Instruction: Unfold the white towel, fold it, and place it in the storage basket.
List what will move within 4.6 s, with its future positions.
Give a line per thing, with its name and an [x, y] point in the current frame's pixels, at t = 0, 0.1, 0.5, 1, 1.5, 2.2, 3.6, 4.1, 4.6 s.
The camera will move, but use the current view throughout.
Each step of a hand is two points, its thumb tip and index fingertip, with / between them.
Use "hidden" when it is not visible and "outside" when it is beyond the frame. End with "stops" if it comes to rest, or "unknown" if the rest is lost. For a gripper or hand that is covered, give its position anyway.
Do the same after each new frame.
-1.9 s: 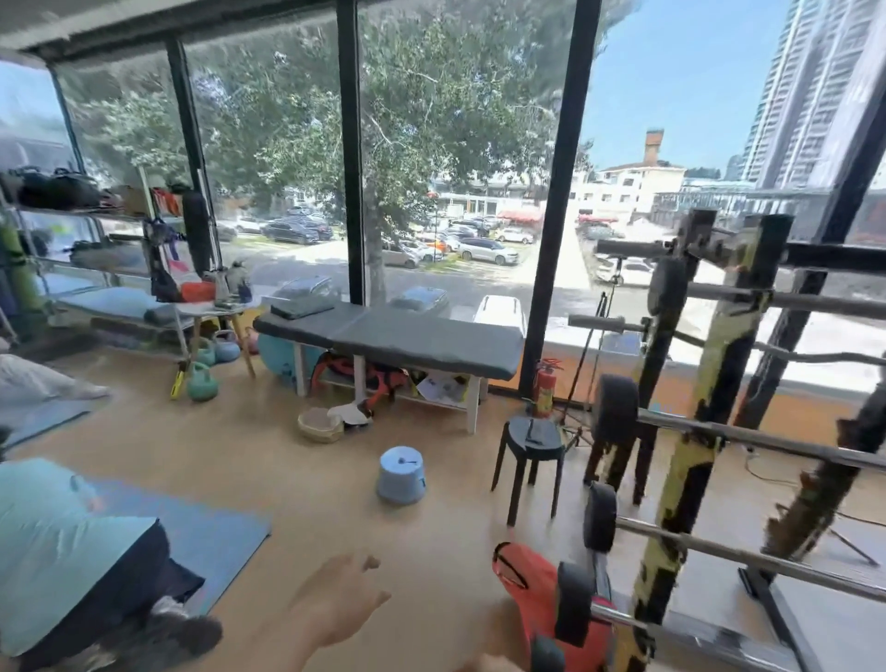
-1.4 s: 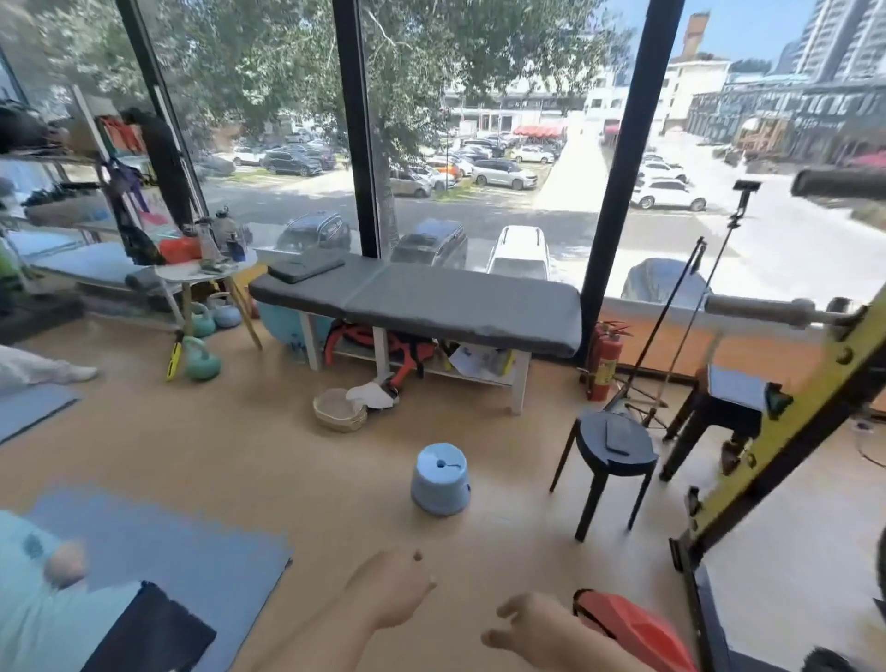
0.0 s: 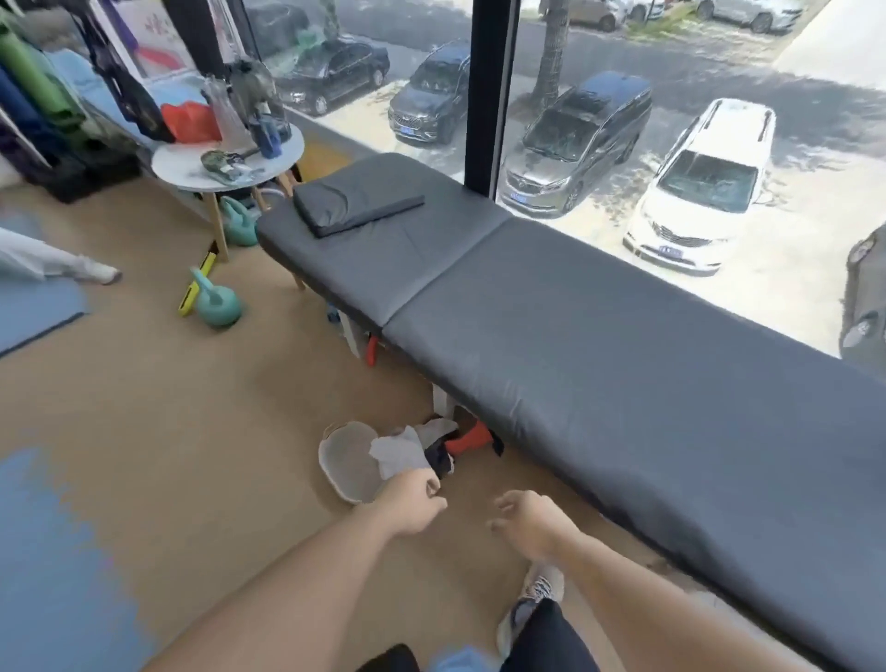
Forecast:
white towel: [400, 452] [400, 452] [400, 452] [408, 471] [451, 468] [566, 493] [628, 436] stops
left hand: [449, 502]/[441, 495] [449, 471]/[443, 472] [423, 449]/[424, 446] [430, 433]/[431, 431] [469, 429]/[475, 436] [558, 430]/[571, 442] [555, 338]/[553, 329] [574, 344]/[575, 333] [566, 349]/[560, 329]
right hand: [490, 530]/[495, 511] [490, 491]/[494, 478] [442, 464]/[440, 461] [417, 481]/[425, 482] [467, 447]/[465, 450] [588, 465]/[599, 479] [728, 429]/[733, 437] [586, 371]/[593, 355] [588, 383]/[599, 362]

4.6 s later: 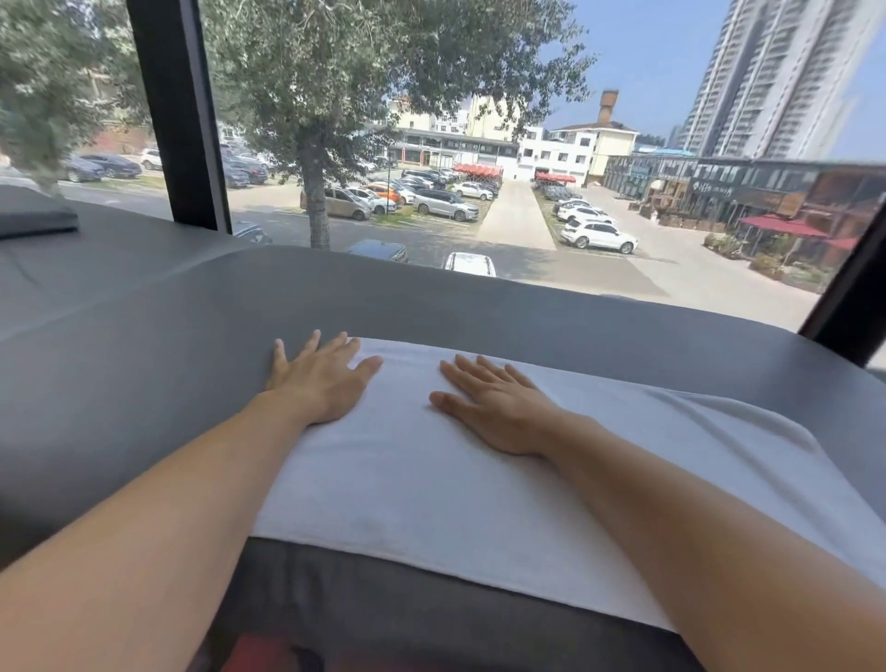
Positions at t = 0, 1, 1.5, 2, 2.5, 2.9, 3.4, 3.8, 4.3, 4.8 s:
white towel: [540, 478] [499, 452] [571, 468] [675, 515] [550, 536] [480, 515] [476, 512] [490, 519] [474, 505] [478, 514]
left hand: [374, 355]/[356, 336] outside outside unknown
right hand: [438, 393]/[442, 360] [779, 424]/[785, 450] [831, 413]/outside [848, 289]/[884, 296] [501, 272]/[490, 288] [419, 325]/[429, 337] [415, 346]/[428, 358] [427, 318]/[423, 323] [429, 344]/[430, 347] [449, 345]/[427, 344]

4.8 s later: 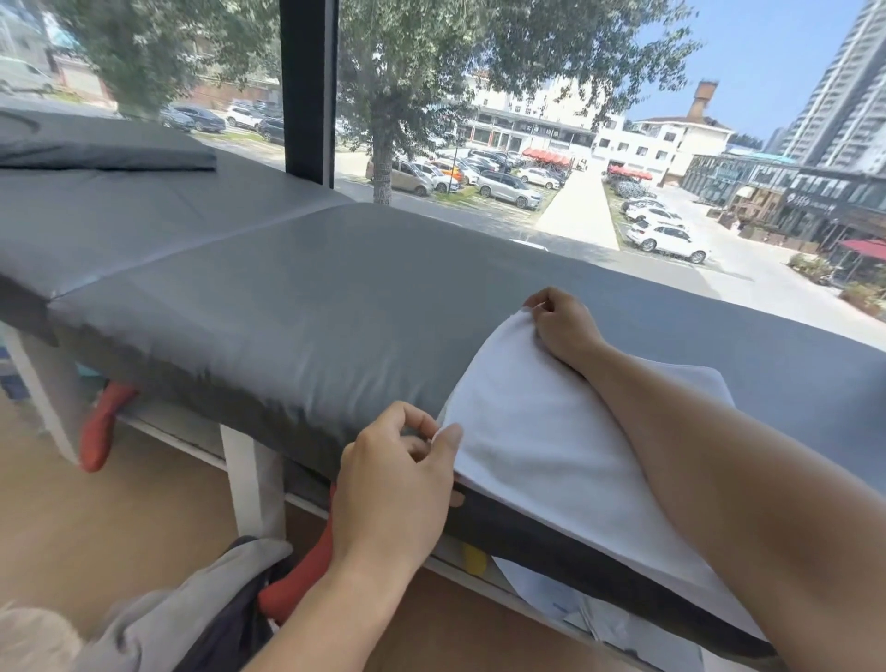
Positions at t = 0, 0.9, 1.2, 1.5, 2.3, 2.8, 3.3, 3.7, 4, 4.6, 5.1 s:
white towel: [574, 450] [562, 446] [565, 438] [565, 439] [575, 434] [596, 440] [698, 473] [703, 465] [675, 470] [641, 487] [662, 451]
left hand: [457, 417]/[443, 440] [460, 441]/[439, 430] [474, 444]/[436, 432] [472, 412]/[451, 388] [749, 661]/[755, 568] [778, 650]/[757, 556] outside [767, 500]/[770, 554] [660, 479]/[646, 527] [602, 502]/[560, 543] [725, 561]/[690, 497]
right hand: [545, 311]/[524, 308] [531, 307]/[523, 313] [523, 310]/[517, 315] [519, 312]/[519, 315] [702, 373]/[717, 384] [703, 376]/[718, 379] [822, 362]/[814, 358] [719, 298]/[704, 287] [640, 304]/[629, 295] [599, 330]/[593, 323] [610, 332]/[598, 336]

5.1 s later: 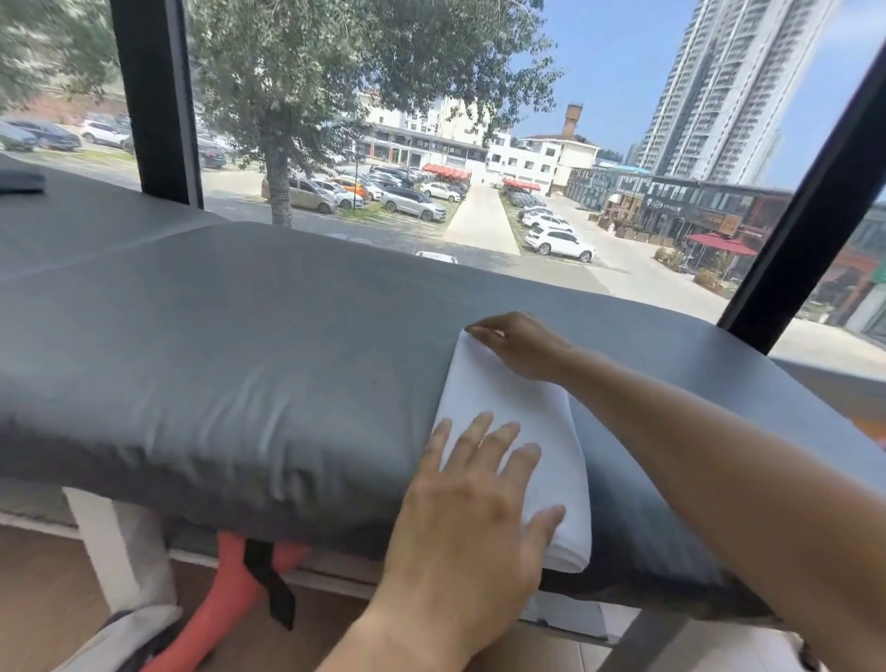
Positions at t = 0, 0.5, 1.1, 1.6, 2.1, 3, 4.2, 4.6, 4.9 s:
white towel: [515, 430] [504, 439] [506, 425] [533, 382] [540, 462] [540, 471] [544, 472] [536, 455] [531, 449]
left hand: [554, 514]/[533, 465] [579, 592]/[553, 480] [597, 550]/[550, 495] [583, 498]/[550, 431] [463, 461]/[446, 438] [440, 420]/[468, 379] [500, 425]/[470, 378] [479, 414]/[456, 405] [463, 425]/[437, 389]
right hand: [475, 329]/[468, 334] [455, 356]/[447, 338] [506, 361]/[539, 367] [522, 277]/[553, 267] [536, 481]/[539, 450] [539, 460]/[529, 450] [546, 430]/[562, 400] [553, 442]/[549, 412] [550, 443]/[538, 391]

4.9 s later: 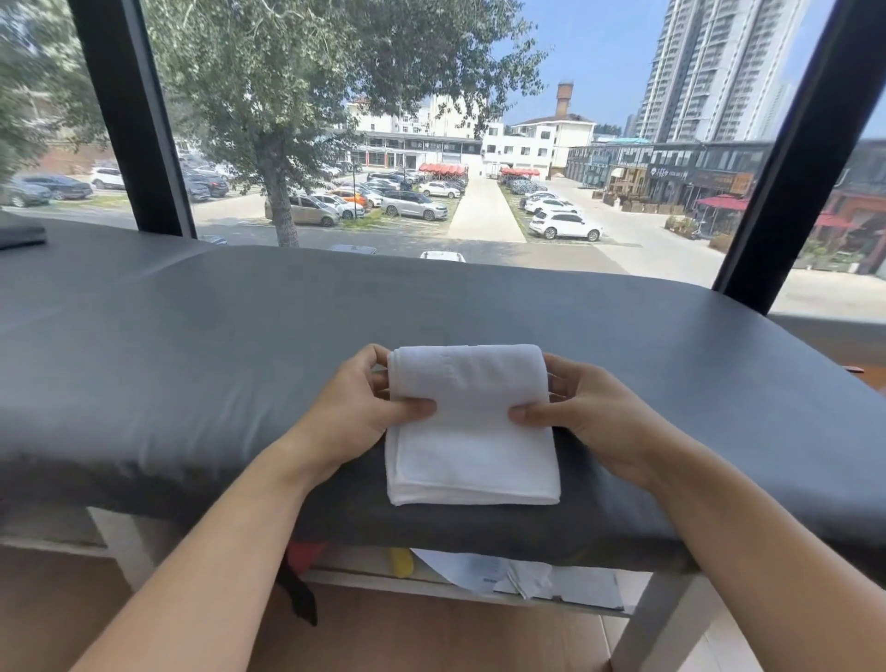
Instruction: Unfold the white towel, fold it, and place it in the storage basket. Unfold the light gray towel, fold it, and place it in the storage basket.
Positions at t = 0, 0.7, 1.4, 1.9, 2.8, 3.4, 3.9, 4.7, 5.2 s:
white towel: [471, 423] [469, 452] [483, 466] outside outside outside outside outside outside
left hand: [431, 410]/[406, 380] [381, 412]/[416, 436] [452, 452]/[452, 401] [174, 616]/[181, 576] outside outside outside outside outside
right hand: [513, 419]/[500, 371] [561, 430]/[526, 446] [511, 473]/[502, 404] [237, 538]/[177, 453] outside outside outside outside outside

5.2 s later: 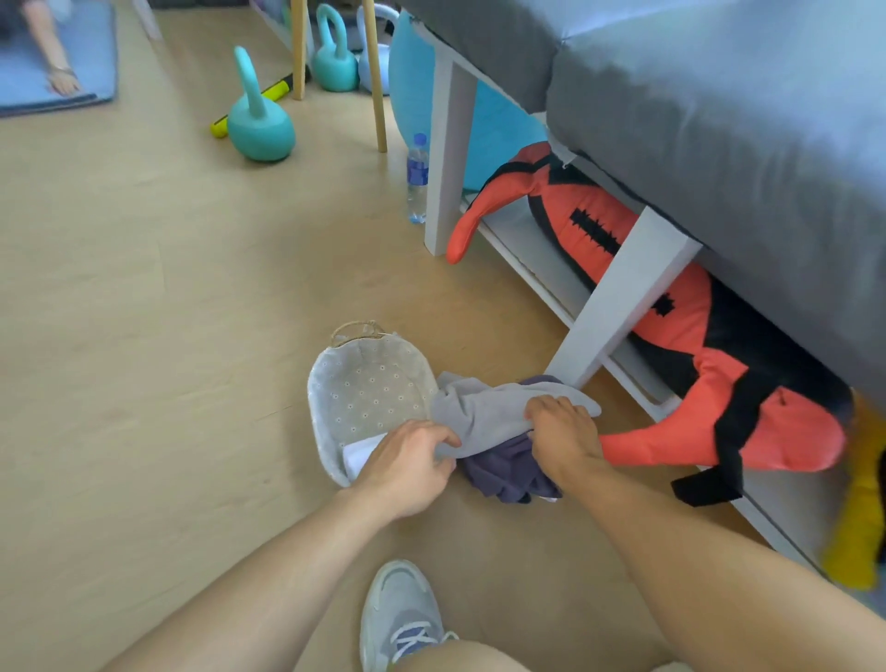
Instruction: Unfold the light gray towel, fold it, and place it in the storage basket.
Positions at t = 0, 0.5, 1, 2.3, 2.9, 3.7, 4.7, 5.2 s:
light gray towel: [498, 412] [499, 412] [525, 404] hidden hidden hidden hidden hidden
left hand: [450, 453]/[458, 434] [446, 445]/[428, 430] [491, 392]/[496, 394] unknown
right hand: [540, 429]/[532, 410] [519, 458]/[516, 439] [539, 417]/[529, 382] unknown

